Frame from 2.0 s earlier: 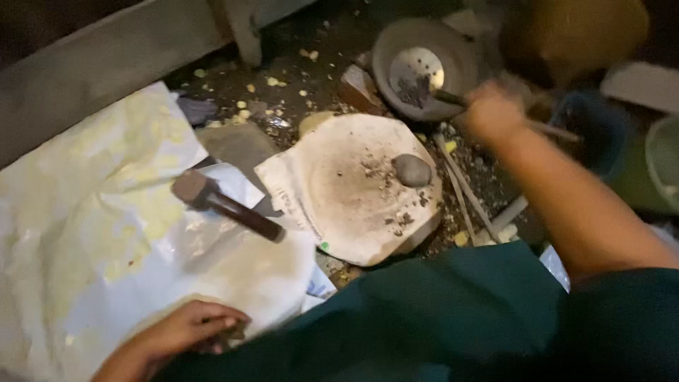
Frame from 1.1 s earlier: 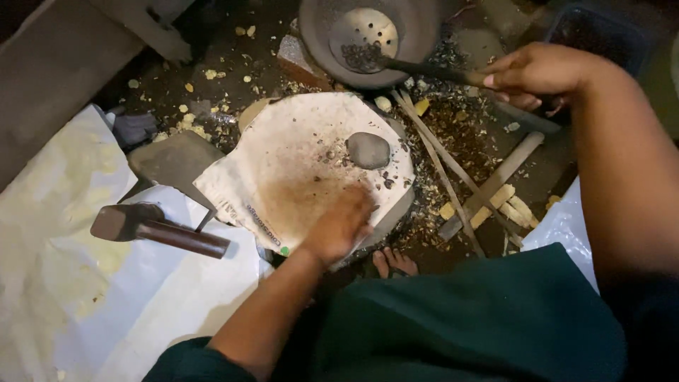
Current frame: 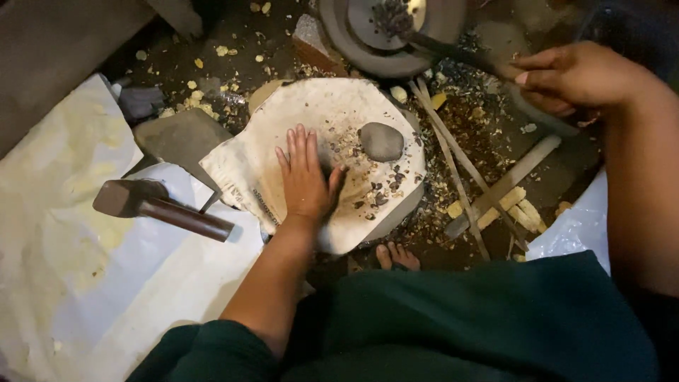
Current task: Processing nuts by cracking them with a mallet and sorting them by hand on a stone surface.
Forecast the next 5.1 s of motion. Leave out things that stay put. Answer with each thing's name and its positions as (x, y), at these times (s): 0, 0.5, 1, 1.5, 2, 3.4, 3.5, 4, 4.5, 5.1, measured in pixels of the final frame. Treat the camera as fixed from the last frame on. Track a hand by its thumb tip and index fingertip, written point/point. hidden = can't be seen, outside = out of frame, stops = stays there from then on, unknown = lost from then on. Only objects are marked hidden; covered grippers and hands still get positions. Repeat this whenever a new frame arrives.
long-handled perforated metal ladle: (440, 49) (436, 53) (394, 91) outside (664, 104) (646, 99) (637, 88) (473, 35) (417, 48) (439, 41)
batch of dark roasted nuts: (393, 18) (381, 26) (329, 159) (336, 155) (340, 155) (335, 154) (336, 155) (338, 156) (339, 160) (331, 157)
scoop of dark unshelled nuts: hidden hidden hidden hidden hidden (635, 31) (613, 16) outside (365, 18) (366, 38)
left hand: (343, 164)/(310, 133) (347, 165)/(297, 129) (342, 168)/(318, 133) (348, 159)/(328, 130) (354, 161)/(335, 132) (347, 160)/(328, 131) (349, 162)/(330, 133) (351, 170)/(334, 136) (352, 171)/(333, 140) (332, 164)/(326, 139)
right hand: (526, 81)/(516, 69) (538, 102)/(532, 78) (519, 164)/(500, 120) outside (632, 169)/(638, 163) (666, 166)/(664, 172) (658, 153)/(647, 145) (490, 97)/(496, 72) (468, 90)/(466, 78) (477, 126)/(474, 93)

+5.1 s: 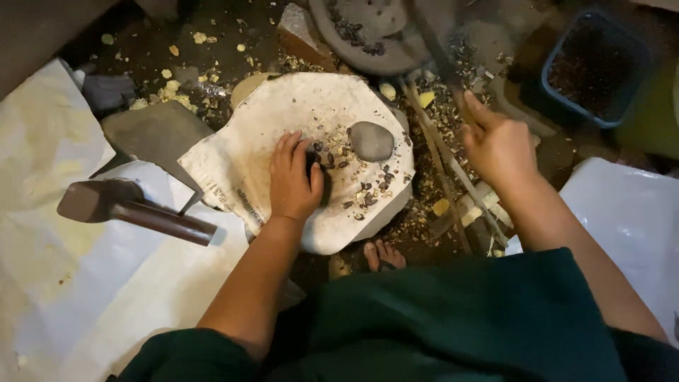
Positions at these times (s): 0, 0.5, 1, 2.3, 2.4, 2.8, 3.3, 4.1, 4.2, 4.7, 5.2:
long-handled perforated metal ladle: (431, 45) (420, 50) (398, 59) stops
round grey hand stone: (371, 141) (371, 141) (369, 140) (323, 136) (333, 128) (334, 151) (329, 126) (315, 138) (319, 125) (322, 139) (319, 122)
batch of dark roasted nuts: (316, 159) (309, 158) (314, 162) (291, 154) (292, 151) (300, 151) (290, 151) (289, 153) (292, 156) (291, 149) (295, 164)
left hand: (317, 166)/(312, 141) (303, 161)/(300, 136) (324, 162)/(319, 154) (306, 156)/(302, 139) (306, 156)/(302, 140) (314, 153)/(308, 142) (303, 153)/(297, 137) (296, 154)/(291, 137) (298, 154)/(296, 140) (304, 144)/(297, 139) (298, 155)/(294, 144)
right hand: (465, 132)/(463, 98) (454, 112)/(456, 92) (362, 162)/(359, 124) (322, 150)/(316, 122) (331, 143)/(334, 118) (334, 164)/(327, 138) (326, 140)/(325, 115) (317, 153)/(308, 125) (316, 138)/(314, 108) (322, 152)/(320, 125) (317, 136)/(312, 105)

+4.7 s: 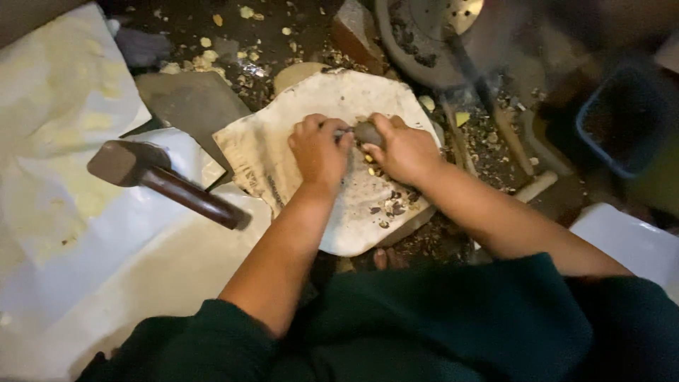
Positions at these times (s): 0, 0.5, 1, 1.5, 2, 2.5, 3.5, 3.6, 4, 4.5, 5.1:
round grey hand stone: (368, 135) (370, 118) (364, 138) (362, 112) (359, 126) (398, 121) (386, 111) (374, 128) (392, 117) (385, 119) (375, 103)
batch of dark roasted nuts: (343, 138) (345, 154) (346, 165) (334, 163) (334, 163) (334, 163) (339, 162) stops
left hand: (350, 136)/(345, 130) (343, 145)/(342, 134) (349, 132)/(345, 127) (311, 134)/(318, 127) (331, 145)/(326, 142) (305, 131)/(307, 127) (331, 152)/(326, 143) (327, 148)/(327, 140) (347, 120)/(349, 117) (334, 161)/(323, 133) (338, 161)/(326, 132)
right hand: (370, 149)/(373, 121) (371, 131)/(374, 99) (366, 154)/(368, 127) (363, 127)/(366, 93) (359, 143)/(366, 116) (395, 134)/(409, 114) (384, 128)/(391, 95) (375, 144)/(373, 114) (389, 128)/(399, 108) (380, 133)/(392, 109) (372, 112)/(384, 92)

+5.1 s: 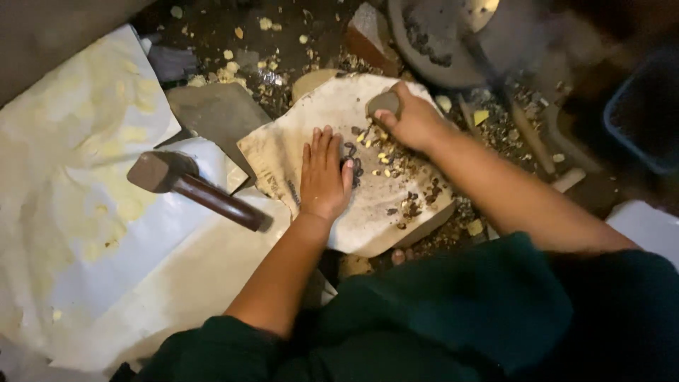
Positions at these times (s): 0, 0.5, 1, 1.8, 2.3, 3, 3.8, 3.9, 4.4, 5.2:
round grey hand stone: (383, 106) (403, 109) (433, 104) stops
brown square-headed mallet: (189, 185) (189, 185) (189, 185) (189, 185) (189, 185) (189, 185) (189, 185) (189, 185) (189, 185) (171, 179)
handful of yellow nut kernels: (377, 152) (377, 152) (377, 152) (377, 152) (377, 152) (381, 121) (398, 122) (365, 177) (355, 179) (187, 223)
left hand: (351, 163)/(339, 136) (348, 164)/(338, 139) (386, 187)/(380, 166) (375, 186)/(378, 179) (353, 174)/(363, 166) (358, 137)/(362, 134) (353, 155)/(355, 179) (346, 150)/(353, 169) (338, 159)/(347, 158) (106, 233)/(105, 223)
right hand: (381, 115)/(392, 95) (410, 134)/(407, 101) (388, 174)/(390, 168) (392, 149)/(387, 166) (383, 157)/(384, 152) (388, 143)/(390, 136) (372, 136)/(372, 127) (371, 138)/(362, 132) (363, 165)/(353, 156) (176, 205)/(193, 182)

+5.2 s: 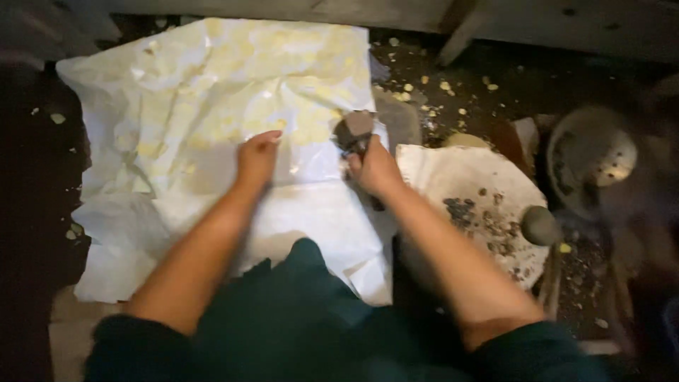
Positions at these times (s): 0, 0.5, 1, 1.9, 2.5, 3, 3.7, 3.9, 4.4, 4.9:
brown square-headed mallet: (358, 138) (385, 173) (359, 148) (350, 149) (347, 156) (353, 159) (353, 159) (357, 151) (345, 146) (339, 159)
handful of yellow nut kernels: (375, 178) (302, 145) (300, 147) (296, 150) (290, 153) (286, 156) (270, 159) (271, 156) hidden hidden
plain white sack sheet: (260, 223) (260, 223) (260, 223) (260, 223) (260, 223) (285, 232) (201, 267) stops
left hand: (274, 140)/(278, 133) (313, 153)/(309, 147) (311, 142)/(310, 142) (304, 158)/(302, 153) (298, 160)/(296, 157) (300, 162)/(292, 151) (288, 166)/(281, 156) (283, 164)/(283, 159) (302, 165)/(299, 161) (280, 159)/(282, 155)
right hand: (349, 157)/(365, 150) (371, 186)/(393, 185) (349, 166)/(365, 163) (338, 163)/(358, 158) (341, 172)/(362, 163) (310, 216)/(299, 190) (362, 200)/(384, 187) (341, 169)/(360, 149) (334, 162)/(353, 155) (332, 175)/(352, 161)

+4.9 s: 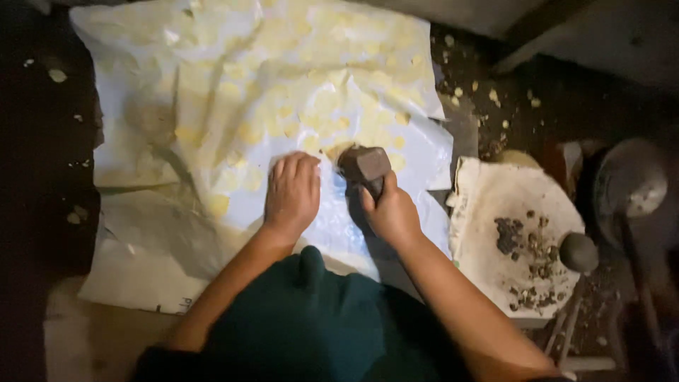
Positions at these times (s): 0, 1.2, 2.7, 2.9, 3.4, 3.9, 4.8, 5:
brown square-headed mallet: (369, 175) (418, 143) (381, 135) (373, 157) (351, 133) (346, 108) (305, 145) (310, 134)
handful of yellow nut kernels: hidden (322, 172) hidden hidden hidden (290, 151) hidden hidden
left hand: (320, 169)/(321, 164) (336, 176)/(326, 168) (312, 176)/(306, 169) (301, 172)/(301, 167) (287, 167)/(284, 153) (299, 155)/(291, 151) (262, 171)/(258, 169) (264, 155)/(260, 147)
right hand: (362, 193)/(384, 183) (397, 166)/(400, 186) (368, 169)/(375, 158) (362, 187)/(362, 172) (337, 158)/(362, 148) (332, 148)/(348, 145) (308, 167)/(325, 157) (305, 159)/(327, 156)

